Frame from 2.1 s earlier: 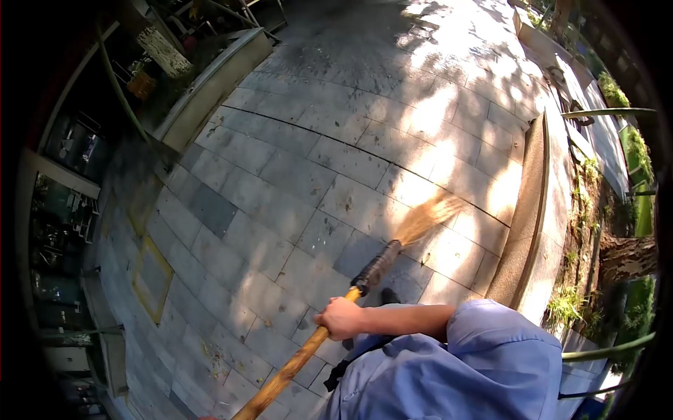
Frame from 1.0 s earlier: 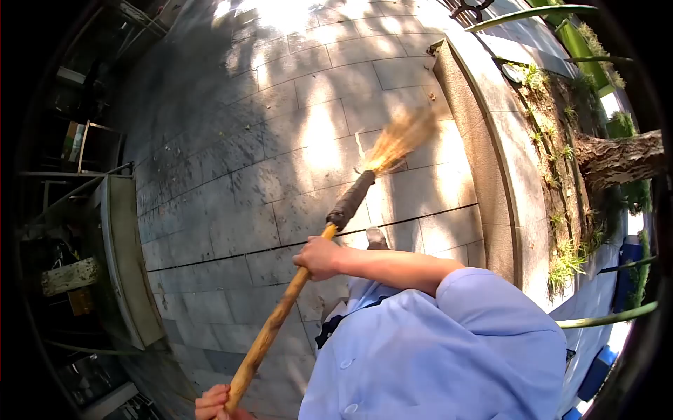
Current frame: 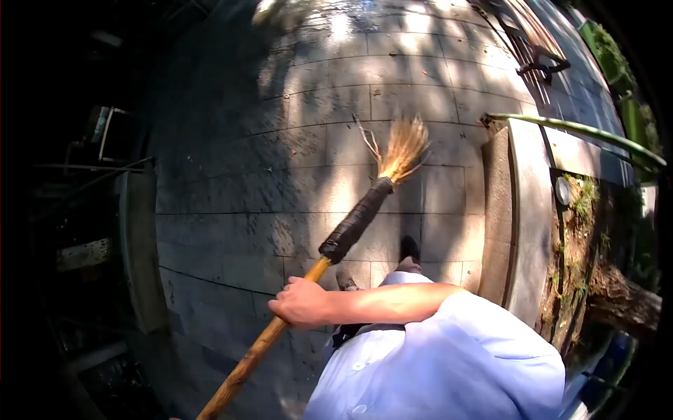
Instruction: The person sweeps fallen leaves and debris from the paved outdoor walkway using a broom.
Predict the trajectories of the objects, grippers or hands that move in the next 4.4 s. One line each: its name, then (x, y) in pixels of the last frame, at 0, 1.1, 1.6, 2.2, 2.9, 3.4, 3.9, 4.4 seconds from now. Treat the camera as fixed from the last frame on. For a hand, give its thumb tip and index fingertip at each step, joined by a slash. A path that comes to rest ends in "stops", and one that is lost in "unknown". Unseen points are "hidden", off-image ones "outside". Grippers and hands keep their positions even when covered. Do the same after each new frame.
straw broom with wooden handle: (320, 268) (477, 68) (441, 52) (477, 6) (486, 1) outside outside hidden
left hand: outside (345, 75)/(344, 80) (453, 6)/(437, 13) outside unknown
right hand: (300, 320)/(299, 310) (444, 111)/(442, 105) (421, 100)/(416, 97) (458, 37)/(455, 36) unknown

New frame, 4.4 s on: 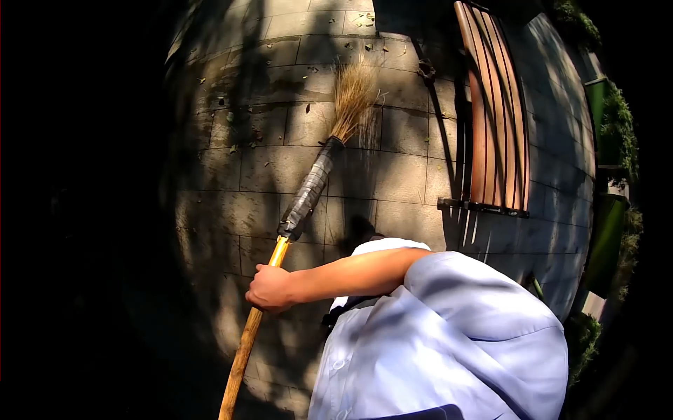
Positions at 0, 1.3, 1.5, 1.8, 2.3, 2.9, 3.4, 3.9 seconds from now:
straw broom with wooden handle: hidden (361, 110) (400, 70) (406, 29) (401, 46) (394, 39) (425, 20) (428, 52)

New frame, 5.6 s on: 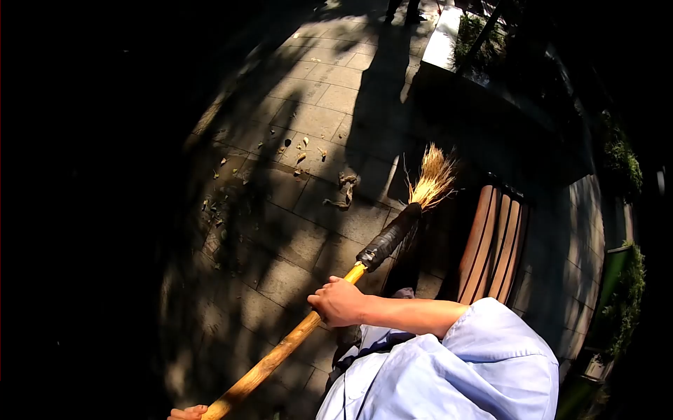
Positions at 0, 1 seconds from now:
straw broom with wooden handle: (354, 274) (373, 214)
left hand: outside/(212, 416) (271, 407)/(268, 397)
right hand: (337, 301)/(336, 295) (347, 268)/(348, 261)

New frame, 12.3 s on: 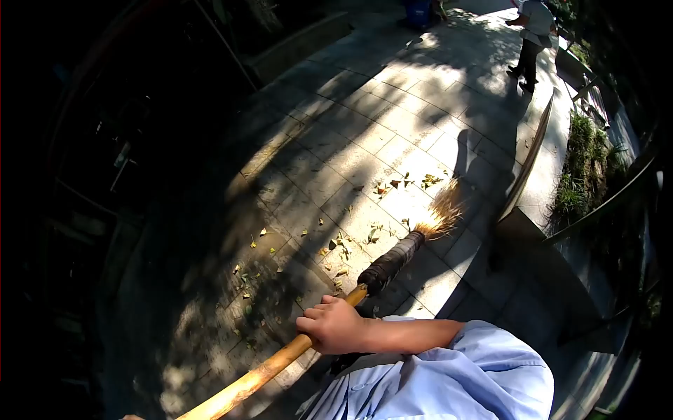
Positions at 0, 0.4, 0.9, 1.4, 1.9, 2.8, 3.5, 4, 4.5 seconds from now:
straw broom with wooden handle: hidden (334, 215) (317, 173) (337, 118) (343, 96) (361, 55) (363, 41) (381, 23) (389, 17)

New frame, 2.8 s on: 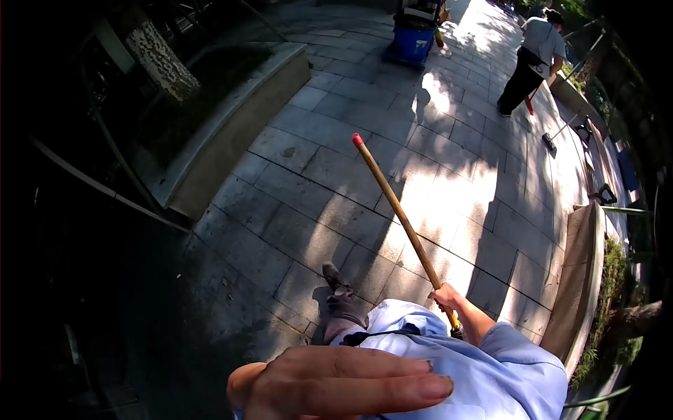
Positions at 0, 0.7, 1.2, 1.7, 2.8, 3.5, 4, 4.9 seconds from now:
straw broom with wooden handle: (426, 265) (394, 170) (407, 98) (394, 63) (361, 15) (334, 3) (315, 0) outside
left hand: outside (324, 70)/(338, 60) (315, 44)/(320, 40) (331, 1)/outside outside outside outside outside
right hand: (428, 295)/(435, 299) (387, 197)/(393, 208) (395, 118)/(398, 118) (388, 77)/(390, 80) (358, 20)/(360, 21) (331, 6)/(332, 6) (313, 2)/(315, 3) outside

